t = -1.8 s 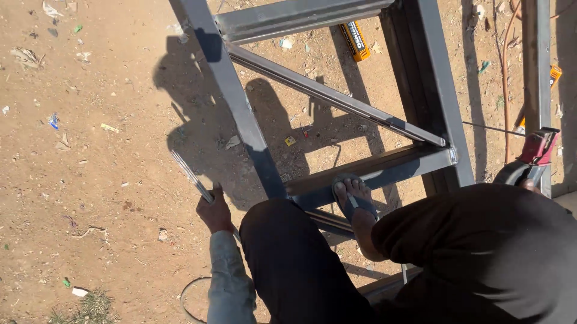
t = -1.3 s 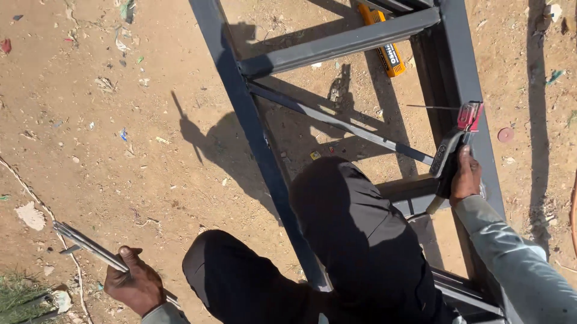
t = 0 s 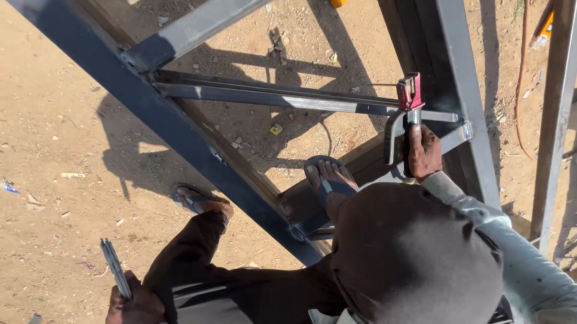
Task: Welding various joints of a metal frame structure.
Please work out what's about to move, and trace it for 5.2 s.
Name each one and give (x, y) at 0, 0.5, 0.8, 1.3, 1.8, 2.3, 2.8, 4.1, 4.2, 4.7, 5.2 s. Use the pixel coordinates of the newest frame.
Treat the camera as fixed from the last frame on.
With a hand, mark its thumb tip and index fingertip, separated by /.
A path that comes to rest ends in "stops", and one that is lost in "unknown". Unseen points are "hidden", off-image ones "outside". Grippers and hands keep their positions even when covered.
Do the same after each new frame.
red and black electrode holder with cable: (409, 115) (386, 151) (428, 153) (410, 167) (397, 157) (303, 88) hidden (212, 149) (212, 149) (223, 139) (216, 143)
bundle of welding rods: (119, 262) (61, 251) (99, 210) (84, 207) (76, 220) (286, 187) (242, 209) (215, 207) (215, 207) (224, 210) (218, 213)
right hand: (413, 125)/(405, 140) (394, 155)/(386, 162) (419, 166)/(407, 174) (418, 179)/(406, 180) (406, 168)/(394, 171) (307, 102)/(317, 83) outside (225, 163)/(233, 167) (226, 163)/(233, 167) (236, 151)/(232, 161) (229, 158)/(230, 167)

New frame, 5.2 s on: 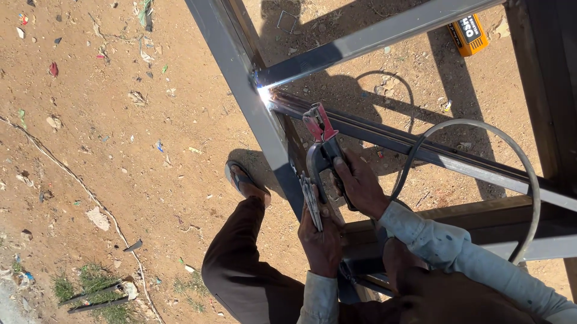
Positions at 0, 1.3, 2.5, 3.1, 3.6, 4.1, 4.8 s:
red and black electrode holder with cable: (327, 144) (319, 145) stops
left hand: (324, 205)/(314, 185) (321, 206)/(313, 188) (321, 207)/(315, 190) (320, 207)/(313, 189) (320, 207)/(325, 203) (321, 208)/(324, 200) (321, 209)/(314, 191)

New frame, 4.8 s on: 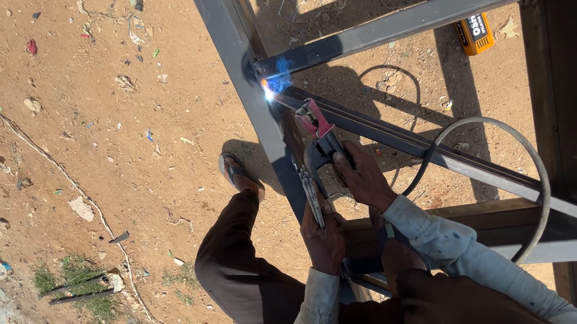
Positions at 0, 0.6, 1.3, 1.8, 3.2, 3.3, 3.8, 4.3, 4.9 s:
red and black electrode holder with cable: (325, 140) (325, 140) (325, 141) (323, 142) (347, 125) (346, 125) (342, 121) stops
bundle of welding rods: (312, 199) (312, 198) (311, 199) (310, 198) (301, 194) (301, 193) (299, 191) stops
left hand: (327, 204)/(321, 186) (328, 204)/(329, 196) (329, 205)/(314, 185) (329, 206)/(315, 185) (314, 200)/(329, 174) (314, 199)/(329, 173) (314, 199)/(327, 171) (314, 194)/(330, 169) (315, 193)/(330, 169)
right hand: (335, 155)/(337, 164) (334, 155)/(335, 162) (333, 156)/(337, 165) (333, 157)/(336, 158) (356, 147)/(357, 138) (356, 146)/(357, 137) (350, 145)/(353, 133) (347, 142)/(352, 132) (347, 140)/(352, 132)

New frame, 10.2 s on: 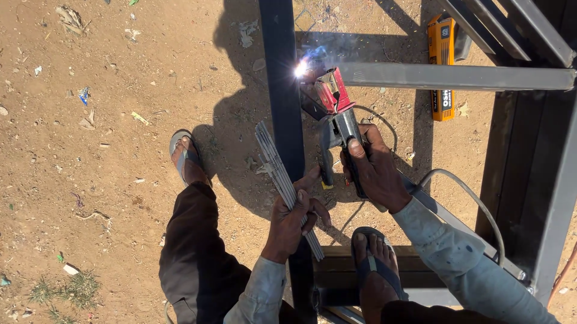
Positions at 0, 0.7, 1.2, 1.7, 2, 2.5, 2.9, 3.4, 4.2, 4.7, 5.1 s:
red and black electrode holder with cable: (343, 119) (340, 119) (348, 118) (337, 120) (337, 118) (337, 119) (341, 120) (338, 120) (341, 121) (364, 120) (500, 152)
left hand: (302, 191)/(316, 170) (300, 188)/(314, 171) (301, 192)/(316, 172) (297, 190)/(315, 173) (297, 189)/(315, 173) (298, 190)/(314, 173) (302, 192)/(321, 181) (300, 192)/(317, 173) (301, 192)/(319, 183) (306, 191)/(325, 176) (291, 187)/(307, 178)
right hand: (352, 141)/(348, 139) (350, 142)/(345, 140) (355, 141)/(349, 138) (347, 140)/(343, 141) (347, 140)/(343, 140) (348, 140)/(345, 140) (353, 141)/(347, 142) (349, 141)/(345, 142) (352, 142)/(348, 142) (372, 144)/(364, 141) (511, 196)/(540, 150)

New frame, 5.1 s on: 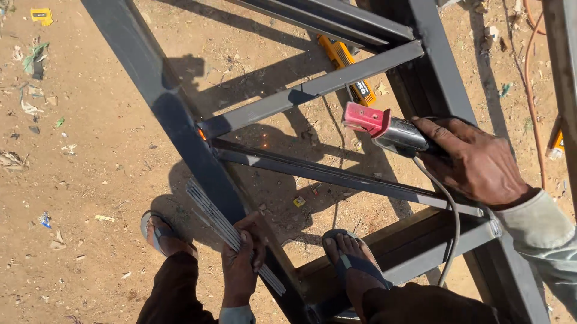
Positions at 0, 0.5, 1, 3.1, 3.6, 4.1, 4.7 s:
red and black electrode holder with cable: (392, 131) (404, 142) (405, 95) (324, 152) (328, 153) (336, 152) (366, 149)
bundle of welding rods: (230, 234) (282, 185) (284, 196) hidden hidden outside (237, 165)
left hand: (244, 232)/(259, 217) (304, 198)/(307, 192) (306, 207)/(308, 202) unknown
right hand: (420, 162)/(418, 118) (412, 173)/(419, 151) (415, 126)/(431, 97) (332, 171)/(343, 162) (332, 170)/(344, 166) (337, 174)/(349, 168) (373, 169)/(383, 159)

